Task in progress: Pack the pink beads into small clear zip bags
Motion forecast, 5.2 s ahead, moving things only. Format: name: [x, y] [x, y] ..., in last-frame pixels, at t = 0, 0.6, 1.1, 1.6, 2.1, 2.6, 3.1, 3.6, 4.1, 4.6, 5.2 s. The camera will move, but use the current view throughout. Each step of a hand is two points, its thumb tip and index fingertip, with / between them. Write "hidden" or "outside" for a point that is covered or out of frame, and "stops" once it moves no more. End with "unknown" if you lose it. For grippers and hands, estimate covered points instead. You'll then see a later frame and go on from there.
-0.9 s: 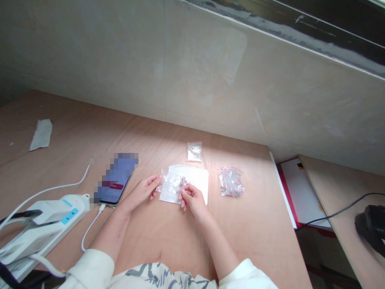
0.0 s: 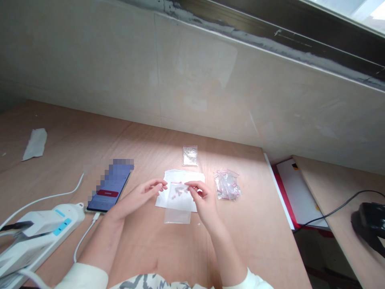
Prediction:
small clear zip bag: [178, 202] [180, 201] [180, 200] [178, 191] [190, 154] stops
small clear zip bag: hidden hidden hidden hidden hidden [228, 179] [234, 183] [179, 197] [170, 189] [174, 189] [166, 193]
left hand: [163, 187]/[168, 188] [175, 184]/[175, 191] [181, 184]/[177, 193] [174, 177]/[172, 185] [160, 181]/[161, 186] [161, 182]/[162, 186] [162, 182]/[163, 184] [173, 198]/[175, 199] [169, 190]/[169, 196] [166, 186]/[168, 185] [155, 193]/[155, 194]
right hand: [190, 187]/[186, 186] [189, 184]/[189, 189] [181, 183]/[182, 189] [180, 186]/[180, 190] [192, 153]/[192, 156] [226, 176]/[233, 172] [243, 185]/[240, 184] [192, 187]/[189, 186] [172, 187]/[171, 196] [178, 188]/[173, 184] [177, 194]/[178, 197]

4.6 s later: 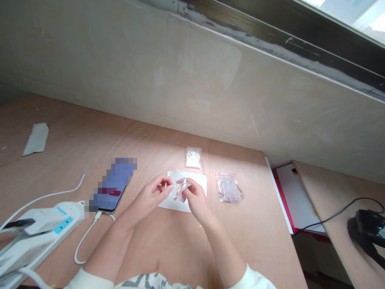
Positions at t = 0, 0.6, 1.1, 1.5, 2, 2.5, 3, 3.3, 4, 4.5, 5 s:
small clear zip bag: [179, 190] [169, 193] [169, 191] [173, 189] [177, 194] [181, 201] [179, 199] [179, 200] [184, 198] [196, 154] [194, 157]
left hand: [172, 187]/[173, 186] [159, 193]/[158, 194] [161, 188]/[158, 192] [170, 186]/[165, 191] [169, 200]/[166, 202] [180, 182]/[178, 190] [176, 183]/[175, 190] [179, 186]/[177, 194] [180, 180]/[176, 189] [162, 182]/[160, 190] [162, 182]/[162, 189]
right hand: [183, 189]/[177, 185] [180, 195]/[181, 198] [181, 195]/[182, 198] [182, 193]/[183, 196] [191, 190]/[191, 191] [192, 186]/[192, 186] [187, 185]/[186, 188] [184, 186]/[185, 191] [187, 191]/[186, 196] [196, 156]/[197, 158] [213, 163]/[218, 159]

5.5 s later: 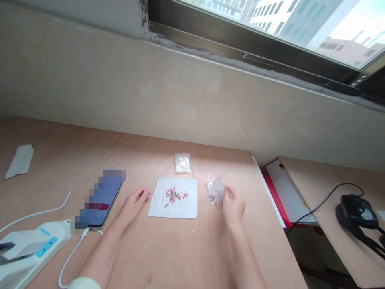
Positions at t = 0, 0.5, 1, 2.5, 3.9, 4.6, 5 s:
small clear zip bag: [219, 191] [220, 188] [224, 188] [163, 206] [155, 203] [158, 202] [160, 200]
left hand: [150, 191]/[150, 196] [148, 197]/[148, 200] [145, 194]/[147, 198] [167, 205]/[160, 208] [147, 200]/[145, 204] [151, 199]/[147, 209] [154, 200]/[144, 213]
right hand: [226, 189]/[221, 186] [229, 185]/[228, 188] [232, 184]/[230, 185] [164, 200]/[168, 206] [166, 203]/[169, 207] [169, 201]/[171, 205] [171, 203]/[171, 198]

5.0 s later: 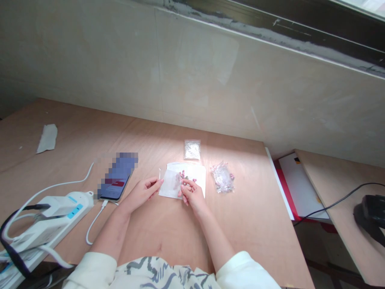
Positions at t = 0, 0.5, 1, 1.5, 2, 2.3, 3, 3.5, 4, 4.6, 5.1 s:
small clear zip bag: [171, 182] [179, 194] [177, 197] [184, 196] [194, 191] [188, 191] [192, 148] stops
small clear zip bag: hidden hidden hidden hidden hidden hidden hidden [220, 174] [186, 186] [175, 178] [176, 175]
left hand: [165, 181]/[156, 192] [160, 191]/[163, 192] [175, 186]/[175, 191] [182, 180]/[176, 189] [195, 175]/[190, 184] [187, 173]/[181, 182] [160, 179]/[159, 186] [160, 179]/[160, 184] [177, 179]/[183, 176] [177, 182]/[171, 186] [177, 179]/[174, 186]
right hand: [181, 185]/[181, 181] [190, 185]/[190, 187] [191, 187]/[191, 191] [190, 179]/[192, 184] [195, 173]/[198, 180] [192, 185]/[192, 191] [196, 148]/[197, 148] [222, 177]/[219, 175] [196, 178]/[191, 178] [175, 176]/[178, 184] [177, 175]/[178, 183]

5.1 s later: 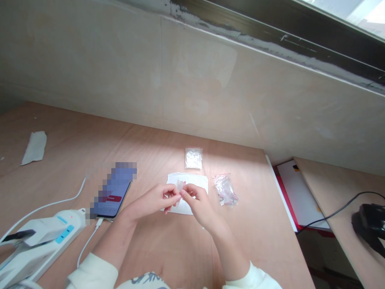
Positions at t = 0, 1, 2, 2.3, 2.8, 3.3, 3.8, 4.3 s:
small clear zip bag: [180, 192] [181, 193] [165, 195] [166, 193] [171, 193] [173, 194] [182, 205] [182, 205]
left hand: [182, 196]/[179, 204] [178, 198]/[173, 206] [156, 193]/[154, 202] [158, 190]/[155, 197] [163, 188]/[159, 196] [167, 188]/[163, 196] [175, 187]/[178, 192] [178, 189]/[177, 196]
right hand: [182, 191]/[182, 200] [176, 196]/[175, 195] [178, 197]/[180, 202] [179, 197]/[180, 202] [182, 196]/[182, 200] [181, 196]/[181, 200] [195, 190]/[190, 187] [193, 188]/[193, 187]

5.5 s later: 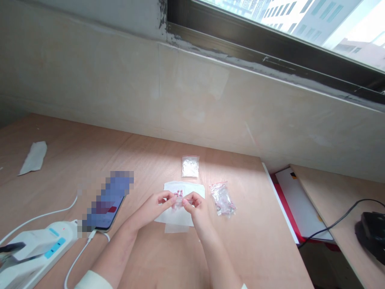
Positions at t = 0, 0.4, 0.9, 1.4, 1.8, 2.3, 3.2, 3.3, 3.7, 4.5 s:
small clear zip bag: [177, 214] [175, 211] [191, 164] stops
small clear zip bag: hidden hidden hidden [220, 196] [221, 199] [222, 202] [172, 191] [171, 191] [171, 201] [167, 211]
left hand: [179, 198]/[176, 208] [172, 191]/[170, 197] [159, 193]/[161, 196] [159, 194]/[162, 195] [158, 195]/[160, 195] [157, 200]/[159, 201] [176, 200]/[171, 205] [176, 199]/[171, 205] [167, 194]/[160, 199] [155, 213]/[152, 222]
right hand: [182, 198]/[185, 204] [177, 208]/[181, 217] [192, 163]/[194, 163] [219, 202]/[221, 197] [229, 203]/[223, 202] [233, 204]/[228, 202] [176, 194]/[177, 201] [175, 194]/[174, 203] [182, 201]/[184, 210] [176, 206]/[181, 206]

